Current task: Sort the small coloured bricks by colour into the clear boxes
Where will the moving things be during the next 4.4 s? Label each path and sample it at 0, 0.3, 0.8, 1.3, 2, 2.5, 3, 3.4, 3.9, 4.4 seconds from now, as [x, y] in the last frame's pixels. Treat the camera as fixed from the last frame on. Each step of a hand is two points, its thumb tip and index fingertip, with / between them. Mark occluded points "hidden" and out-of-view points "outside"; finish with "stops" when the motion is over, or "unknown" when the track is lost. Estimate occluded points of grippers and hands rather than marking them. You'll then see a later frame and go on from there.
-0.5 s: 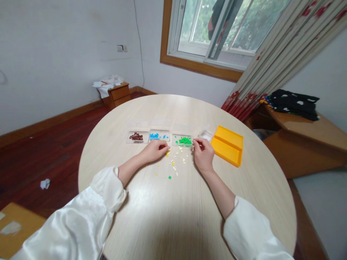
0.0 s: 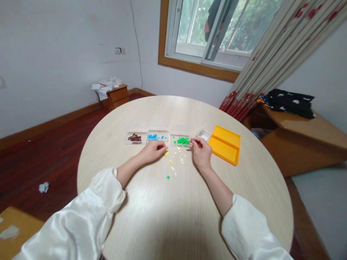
small green brick: [168, 177] [168, 177] [168, 177] [168, 177] [168, 177] [169, 178] [183, 150] hidden hidden hidden
left hand: [167, 148]/[164, 153] [167, 148]/[164, 153] [166, 148]/[163, 153] [166, 148]/[164, 153] [167, 148]/[164, 153] [167, 147]/[164, 153] [167, 148]/[164, 152] [166, 147]/[168, 144] [168, 148]/[171, 142] [160, 143]/[164, 139]
right hand: [192, 140]/[191, 140] [193, 140]/[190, 139] [196, 145]/[191, 144] [190, 154]/[190, 156] [192, 145]/[187, 140] [167, 181]/[167, 180] [184, 152]/[181, 153] [189, 145]/[187, 138] [191, 148]/[188, 140] [184, 151]/[181, 141]

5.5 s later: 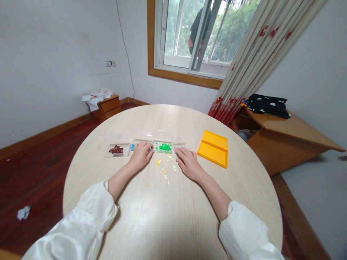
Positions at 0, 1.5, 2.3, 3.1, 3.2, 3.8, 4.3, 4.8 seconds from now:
left hand: [153, 150]/[153, 150] [157, 162]/[161, 163] [160, 162]/[157, 167] [159, 158]/[156, 163] [158, 158]/[156, 163] [158, 158]/[156, 163] [159, 158]/[157, 163] [159, 158]/[159, 160]
right hand: [178, 159]/[173, 149] [184, 163]/[177, 163] [180, 162]/[177, 164] [184, 156]/[180, 155] [181, 164]/[178, 162] [184, 157]/[182, 159] [189, 148]/[184, 143] [174, 159]/[167, 157]

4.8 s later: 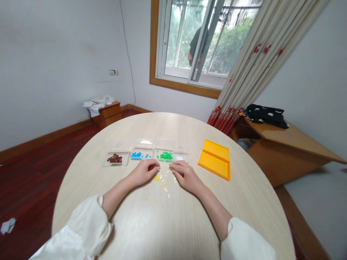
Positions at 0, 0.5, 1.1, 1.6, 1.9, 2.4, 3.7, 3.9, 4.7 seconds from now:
right hand: [175, 170]/[168, 167] [173, 171]/[169, 173] [174, 172]/[171, 173] [179, 168]/[175, 169] [189, 157]/[187, 153] [188, 160]/[185, 159] [192, 158]/[190, 156] [187, 158]/[186, 150] [171, 172]/[167, 173]

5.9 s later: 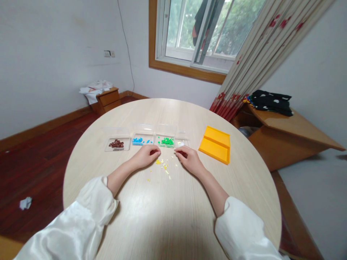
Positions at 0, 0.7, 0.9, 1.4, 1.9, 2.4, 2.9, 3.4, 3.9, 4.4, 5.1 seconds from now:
right hand: [177, 154]/[173, 153] [173, 156]/[170, 156] [173, 155]/[172, 157] [185, 141]/[184, 142] [182, 160]/[178, 155] [181, 162]/[179, 161] [183, 157]/[180, 158] [187, 143]/[185, 140] [183, 149]/[179, 146] [171, 158]/[169, 159] [177, 153]/[175, 157]

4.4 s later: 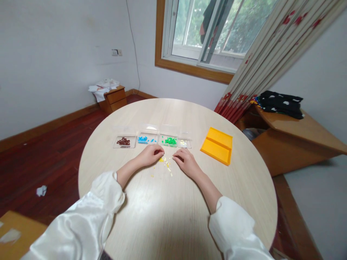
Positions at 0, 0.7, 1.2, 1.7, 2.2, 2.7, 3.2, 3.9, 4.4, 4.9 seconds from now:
small yellow bricks: hidden hidden hidden hidden hidden hidden hidden [164, 157] [163, 147] [162, 146]
left hand: [163, 153]/[164, 156] [163, 153]/[163, 156] [163, 153]/[164, 156] [163, 153]/[164, 156] [163, 154]/[164, 157] [165, 158]/[166, 158] [164, 161]/[166, 160] [166, 160]/[167, 160] [165, 146]/[163, 146] [160, 144]/[159, 143]
right hand: [173, 157]/[171, 158] [179, 153]/[177, 156] [180, 156]/[179, 157] [177, 155]/[175, 156] [189, 144]/[185, 142] [178, 160]/[174, 157] [176, 160]/[171, 160] [170, 159]/[168, 161] [175, 152]/[174, 152] [182, 149]/[181, 149]

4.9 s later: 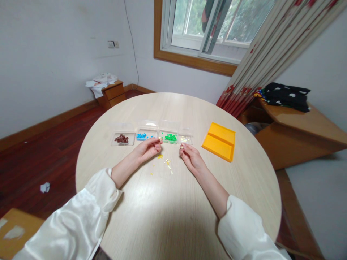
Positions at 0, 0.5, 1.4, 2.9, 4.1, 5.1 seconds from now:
small yellow bricks: [161, 142] [161, 142] [162, 143] hidden [163, 156] [164, 151]
right hand: [182, 146]/[181, 146] [192, 138]/[193, 138] [172, 155]/[165, 156] [173, 160]/[171, 162] [171, 158]/[171, 160] [171, 166]/[170, 172]

